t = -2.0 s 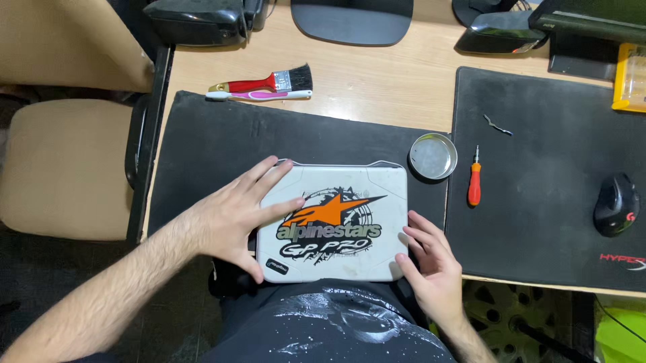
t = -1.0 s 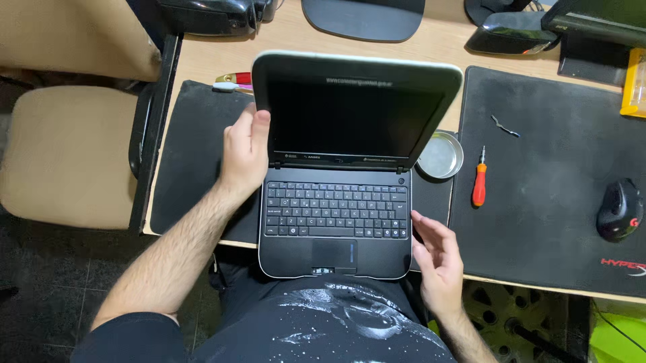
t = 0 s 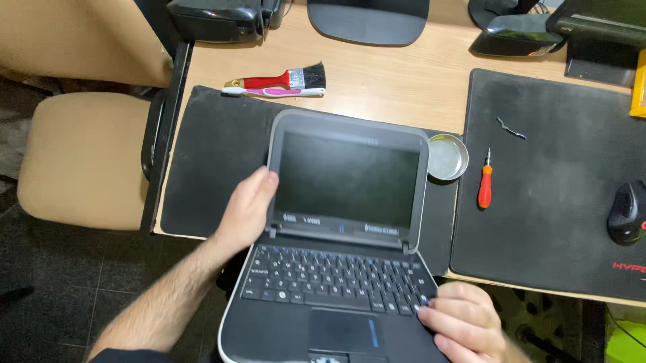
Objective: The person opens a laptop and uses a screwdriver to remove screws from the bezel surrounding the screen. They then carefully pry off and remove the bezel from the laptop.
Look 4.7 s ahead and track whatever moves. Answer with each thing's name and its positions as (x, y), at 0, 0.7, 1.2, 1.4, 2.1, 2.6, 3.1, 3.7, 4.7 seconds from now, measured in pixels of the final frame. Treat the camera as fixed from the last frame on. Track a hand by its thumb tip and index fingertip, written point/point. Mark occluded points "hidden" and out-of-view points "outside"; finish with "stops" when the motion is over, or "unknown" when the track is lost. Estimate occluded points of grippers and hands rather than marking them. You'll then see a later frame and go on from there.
small laptop with white stickered lid: (338, 244) (350, 261) (349, 261) stops
red and orange screwdriver: (486, 184) (486, 184) (486, 184) (486, 184) (486, 184) (514, 169) (328, 140) (308, 139) (310, 136)
left hand: (273, 175)/(260, 195) (285, 210)/(266, 222) (285, 211)/(261, 229) (279, 236)/(258, 254) (283, 203)/(277, 202) (296, 164)/(301, 155) (297, 155)/(299, 155) stops
right hand: (440, 334)/(430, 315) (451, 348)/(445, 340) outside/(433, 347) (442, 355)/(419, 343) (459, 215)/(459, 213) (513, 175)/(518, 168) (320, 149)/(316, 127) (303, 143)/(302, 127) (305, 140)/(307, 126)

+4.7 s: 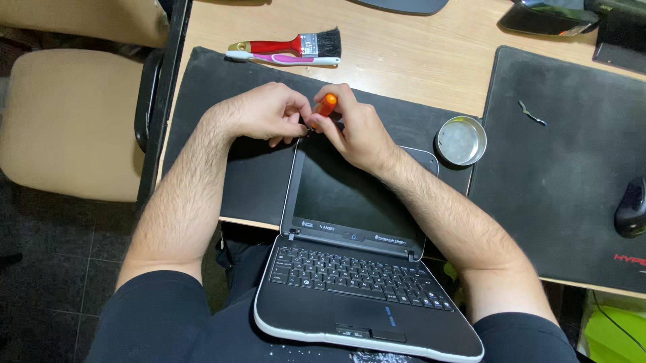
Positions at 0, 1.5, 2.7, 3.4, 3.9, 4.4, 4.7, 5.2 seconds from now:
right hand: (317, 115)/(320, 99) (307, 113)/(300, 105) (317, 101)/(302, 101) (321, 98)/(303, 97) (326, 94)/(309, 87) (321, 96)/(308, 89) (336, 84)/(317, 78) (327, 92)/(308, 84)

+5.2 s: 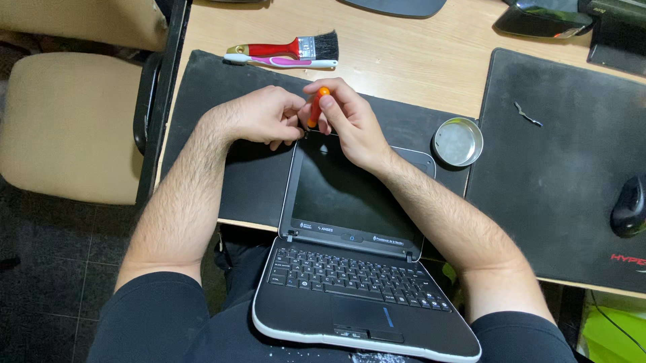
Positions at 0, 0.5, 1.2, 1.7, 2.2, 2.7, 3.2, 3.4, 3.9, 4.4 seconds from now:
red and orange screwdriver: (315, 112) (311, 113) (322, 108) (375, 119) (505, 116) (489, 125) (463, 155) (463, 154) (454, 156) (455, 153)
left hand: (297, 138)/(306, 134) (303, 140)/(296, 138) (300, 137)/(305, 135) (304, 133)/(307, 132) (326, 123)/(318, 126) stops
right hand: (324, 95)/(306, 88) (315, 108)/(302, 96) (322, 102)/(313, 80) (372, 113)/(374, 96) (479, 122)/(486, 122) (465, 132)/(471, 132) (443, 160)/(445, 156) (444, 160)/(445, 157) (470, 140)/(442, 138) (461, 150)/(465, 141)

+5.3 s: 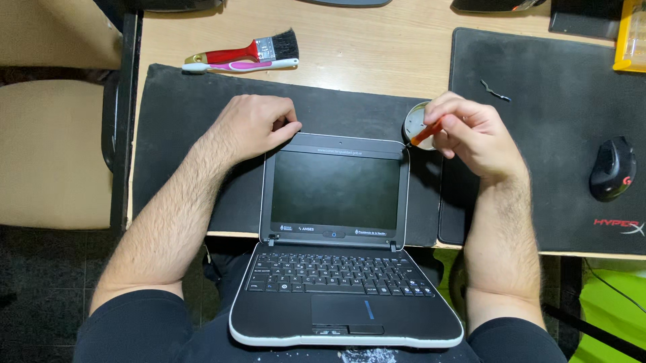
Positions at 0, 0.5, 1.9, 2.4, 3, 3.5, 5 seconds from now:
red and orange screwdriver: (425, 134) (425, 132) (427, 134) (421, 135) (420, 142) (424, 133) (441, 206)
left hand: (295, 125)/(290, 123) (294, 125)/(289, 123) (315, 134)/(315, 123) (311, 129)/(305, 127) (306, 127)/(300, 126) stops
right hand: (443, 115)/(432, 121) (443, 118)/(430, 111) (428, 138)/(428, 119) (428, 136)/(418, 126) (418, 154)/(420, 123) (419, 145)/(422, 122) (422, 214)/(447, 188)

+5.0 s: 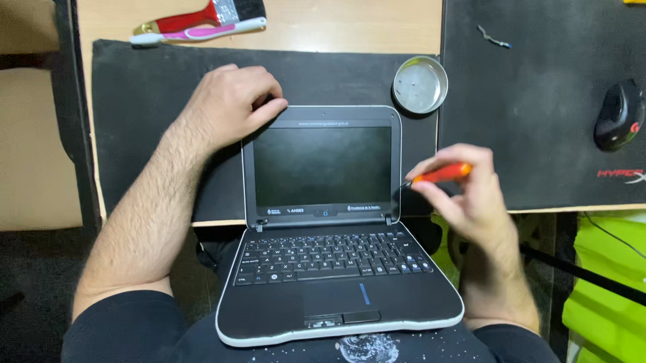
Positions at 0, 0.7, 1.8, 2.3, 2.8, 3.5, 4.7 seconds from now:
red and orange screwdriver: (436, 175) (412, 211) (407, 227) (408, 225) (408, 226) (403, 224) (401, 225)
right hand: (416, 186)/(441, 156) (399, 216)/(412, 198) (419, 233)/(396, 231) (418, 237)/(413, 225) (413, 245)/(417, 221) (410, 235)/(410, 223) (413, 226)/(393, 229)

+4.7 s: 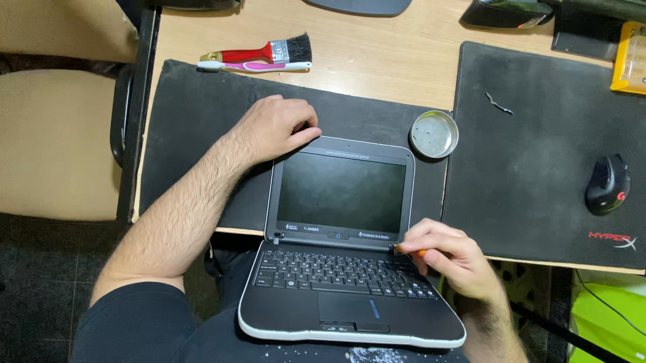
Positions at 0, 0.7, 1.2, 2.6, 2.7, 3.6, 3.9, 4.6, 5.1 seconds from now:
red and orange screwdriver: (412, 251) (413, 251) (417, 249) (486, 143) (485, 133) (455, 139) (297, 205) (283, 218) (284, 224)
right hand: (423, 252)/(405, 254) (425, 252)/(398, 250) (419, 266)/(427, 244) (460, 144)/(482, 135) (460, 133)/(471, 130) (435, 136)/(440, 133) (295, 221)/(283, 201) (283, 231)/(269, 211) (281, 235)/(277, 228)

